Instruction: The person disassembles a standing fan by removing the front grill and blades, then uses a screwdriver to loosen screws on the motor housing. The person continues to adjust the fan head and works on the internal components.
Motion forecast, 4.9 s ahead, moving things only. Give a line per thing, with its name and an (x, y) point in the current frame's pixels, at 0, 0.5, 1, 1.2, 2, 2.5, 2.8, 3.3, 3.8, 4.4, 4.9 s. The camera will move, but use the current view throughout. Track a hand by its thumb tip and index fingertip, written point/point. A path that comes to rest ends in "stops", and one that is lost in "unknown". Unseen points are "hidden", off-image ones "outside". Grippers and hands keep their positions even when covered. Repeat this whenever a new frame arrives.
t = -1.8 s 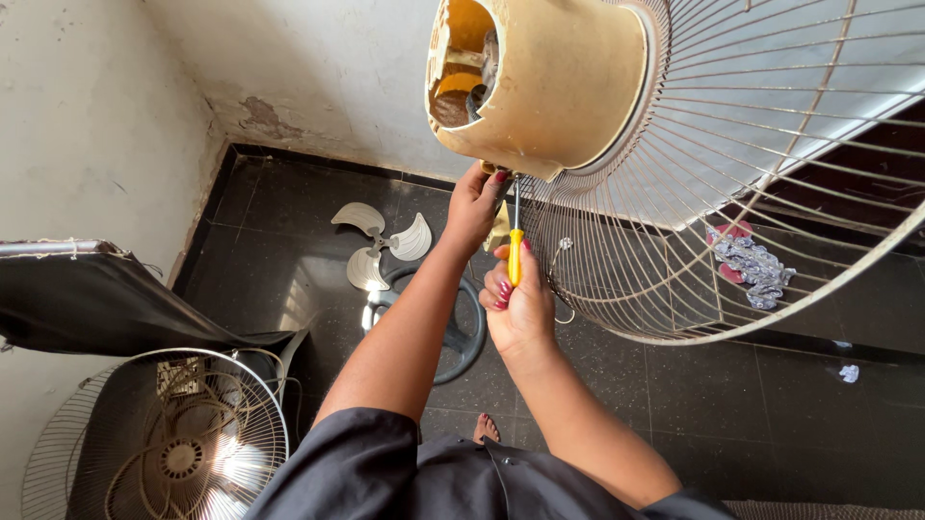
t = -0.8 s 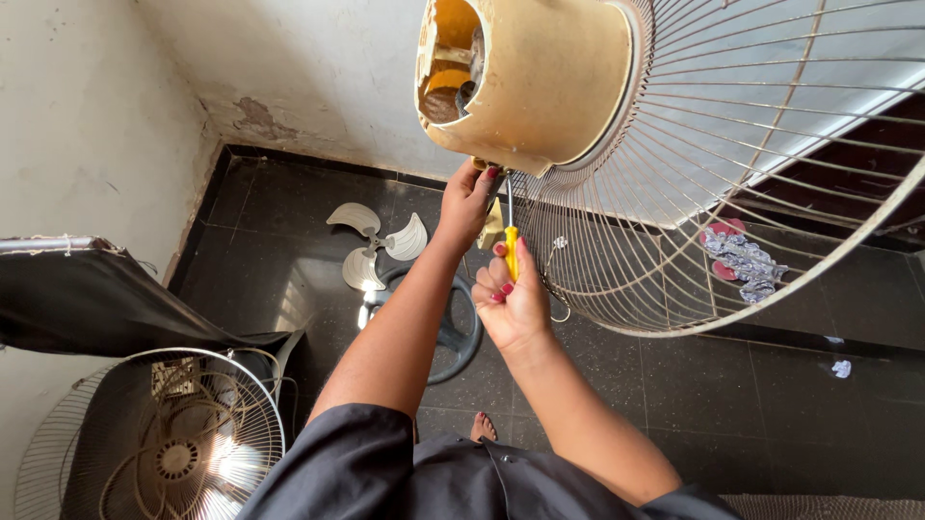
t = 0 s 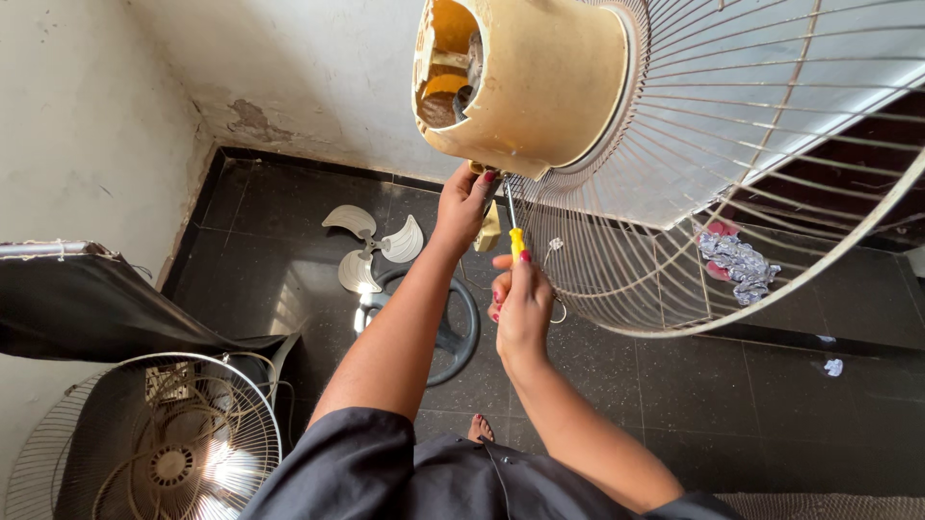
yellow-handled screwdriver: (516, 237) (511, 239) (514, 237) (510, 238) (515, 241) (512, 241) (517, 241) (513, 241) (510, 237) (495, 275) (479, 271)
right hand: (519, 260)/(499, 268) (521, 255)/(507, 276) (512, 256)/(500, 265) (517, 247)/(505, 267) (505, 263)/(523, 230) (504, 265)/(520, 232) (509, 266)/(524, 234) (505, 256)/(516, 244) (511, 241)/(500, 254) (496, 287)/(485, 292) (469, 260)/(481, 253)

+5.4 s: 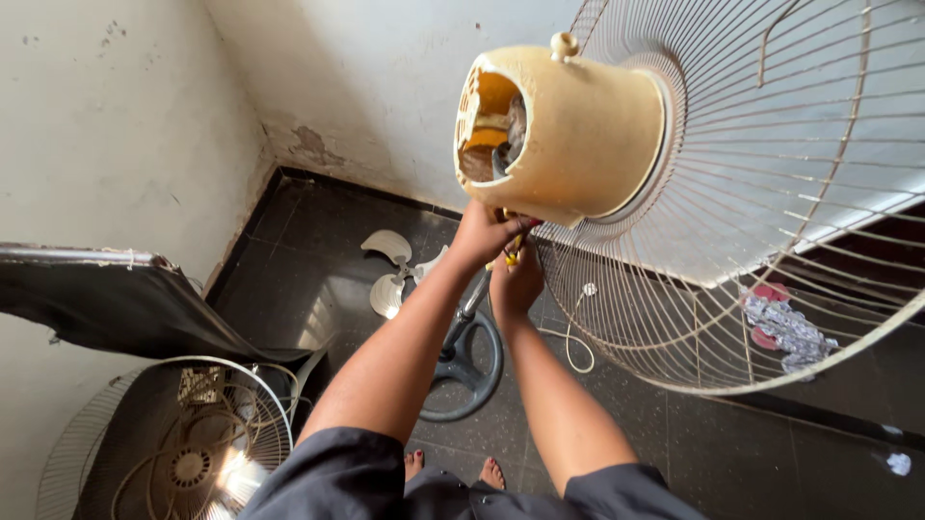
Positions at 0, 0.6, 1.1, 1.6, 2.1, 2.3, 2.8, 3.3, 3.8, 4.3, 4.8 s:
yellow-handled screwdriver: (512, 259) (574, 296) (626, 328) (755, 271) (745, 251) (748, 249) (756, 246) (765, 242) (684, 264) (670, 281) (606, 298)
standing fan with beige motor housing and rear grill: (571, 139) (585, 151) (601, 159) (624, 160) (647, 165) (661, 173) (673, 157) (654, 161) (604, 156) (583, 136) (575, 143)
left hand: (535, 221)/(532, 202) (544, 242)/(536, 221) (569, 243)/(552, 225) (586, 249)/(557, 219) (577, 270)/(557, 229) (572, 276)/(563, 236) (560, 274)/(546, 234) (565, 267)/(547, 230) (585, 252)/(550, 208) (572, 237)/(559, 211) (590, 223)/(583, 191)
right hand: (507, 244)/(518, 234) (517, 255)/(522, 250) (610, 329)/(612, 315) (679, 269)/(741, 195) (699, 237)/(699, 204) (743, 177)/(718, 170) (753, 168)/(739, 139) (719, 233)/(710, 195) (623, 254)/(652, 211) (633, 267)/(626, 249) (584, 291)/(592, 250)

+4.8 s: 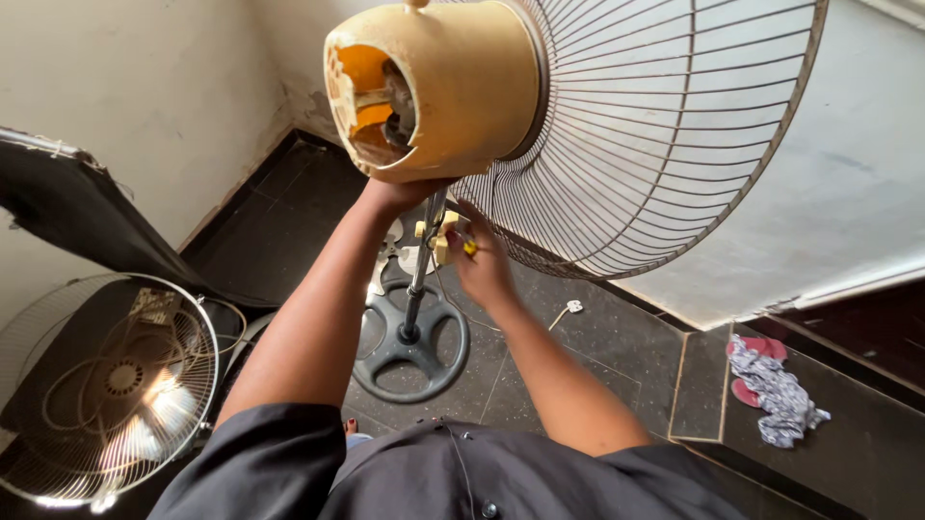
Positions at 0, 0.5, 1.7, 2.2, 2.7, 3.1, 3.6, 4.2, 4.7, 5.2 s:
yellow-handled screwdriver: (468, 247) (463, 256) (471, 233) (462, 237) (467, 227) (465, 234) (473, 225) (462, 221) (469, 234) (469, 235)
right hand: (450, 237)/(460, 199) (459, 266)/(447, 250) (476, 236)/(459, 225) (466, 233)/(447, 239) (460, 234)/(456, 249) (470, 226)/(448, 246) (468, 233)/(478, 241) (463, 231)/(455, 224) (473, 234)/(453, 234) (474, 234)/(453, 235)

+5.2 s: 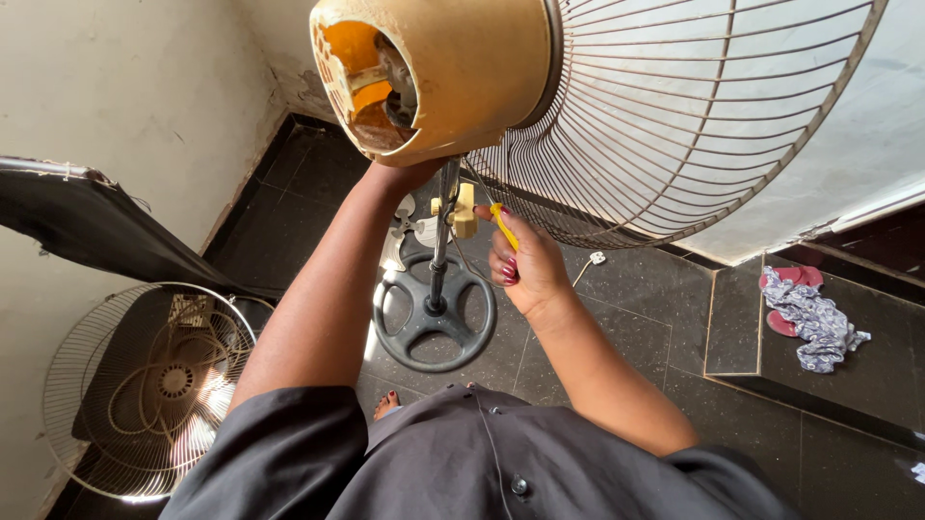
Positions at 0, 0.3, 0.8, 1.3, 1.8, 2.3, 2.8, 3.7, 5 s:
yellow-handled screwdriver: (497, 215) (501, 216) (499, 216) (498, 214) (498, 215) (502, 230) (503, 224) (502, 237) (491, 234)
standing fan with beige motor housing and rear grill: hidden hidden (445, 81) (444, 81) (462, 61) (465, 71) (460, 78) (458, 91) (448, 79)
right hand: (504, 214)/(480, 217) (507, 214)/(485, 217) (505, 214)/(483, 218) (493, 225)/(484, 213) (491, 224)/(484, 215) (502, 221)/(479, 221) (494, 234)/(486, 223) (497, 251)/(496, 233) (493, 245)/(490, 227)

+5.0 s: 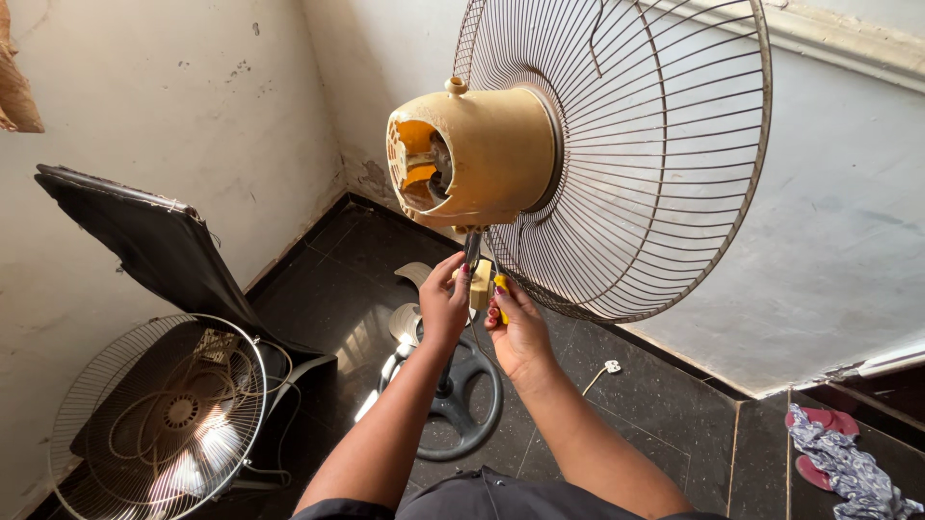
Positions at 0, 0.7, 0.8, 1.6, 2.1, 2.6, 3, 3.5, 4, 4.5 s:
yellow-handled screwdriver: (500, 285) (497, 284) (498, 283) (502, 281) (505, 293) (551, 332) (809, 141) (746, 159) (749, 140) (754, 268)
left hand: (465, 267)/(464, 253) (476, 257)/(464, 232) (476, 256)/(464, 233) (470, 234)/(468, 224) (478, 227)/(468, 208) (488, 228)/(483, 207) (487, 224)/(484, 201) (488, 229)/(489, 208) (494, 225)/(490, 198) (490, 227)/(482, 208)
right hand: (499, 293)/(500, 279) (499, 289)/(497, 281) (498, 290)/(496, 280) (494, 293)/(502, 276) (499, 306)/(506, 284) (537, 329)/(546, 314) (696, 182)/(795, 129) (700, 187)/(719, 148) (705, 170)/(723, 128) (717, 270)/(725, 261)

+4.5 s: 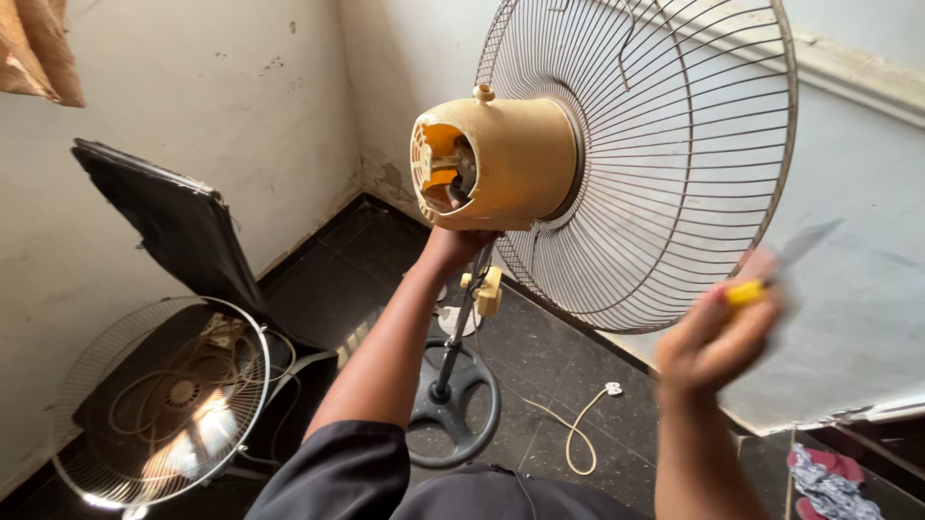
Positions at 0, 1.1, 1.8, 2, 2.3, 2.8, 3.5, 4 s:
yellow-handled screwdriver: (762, 283) (518, 284) stops
left hand: (503, 228)/(497, 210) (471, 239)/(471, 215) (472, 238)/(475, 216) (473, 237)/(476, 214) (475, 235)/(478, 213) (477, 236)/(480, 213) (479, 233)/(481, 209) (482, 229)/(482, 205)
right hand: (725, 283)/(733, 275) (510, 291)/(519, 269) (501, 289)/(512, 268) (501, 289)/(512, 266) (499, 292)/(511, 271) (500, 290)/(512, 270) (512, 277)/(497, 269) (514, 278)/(511, 279)

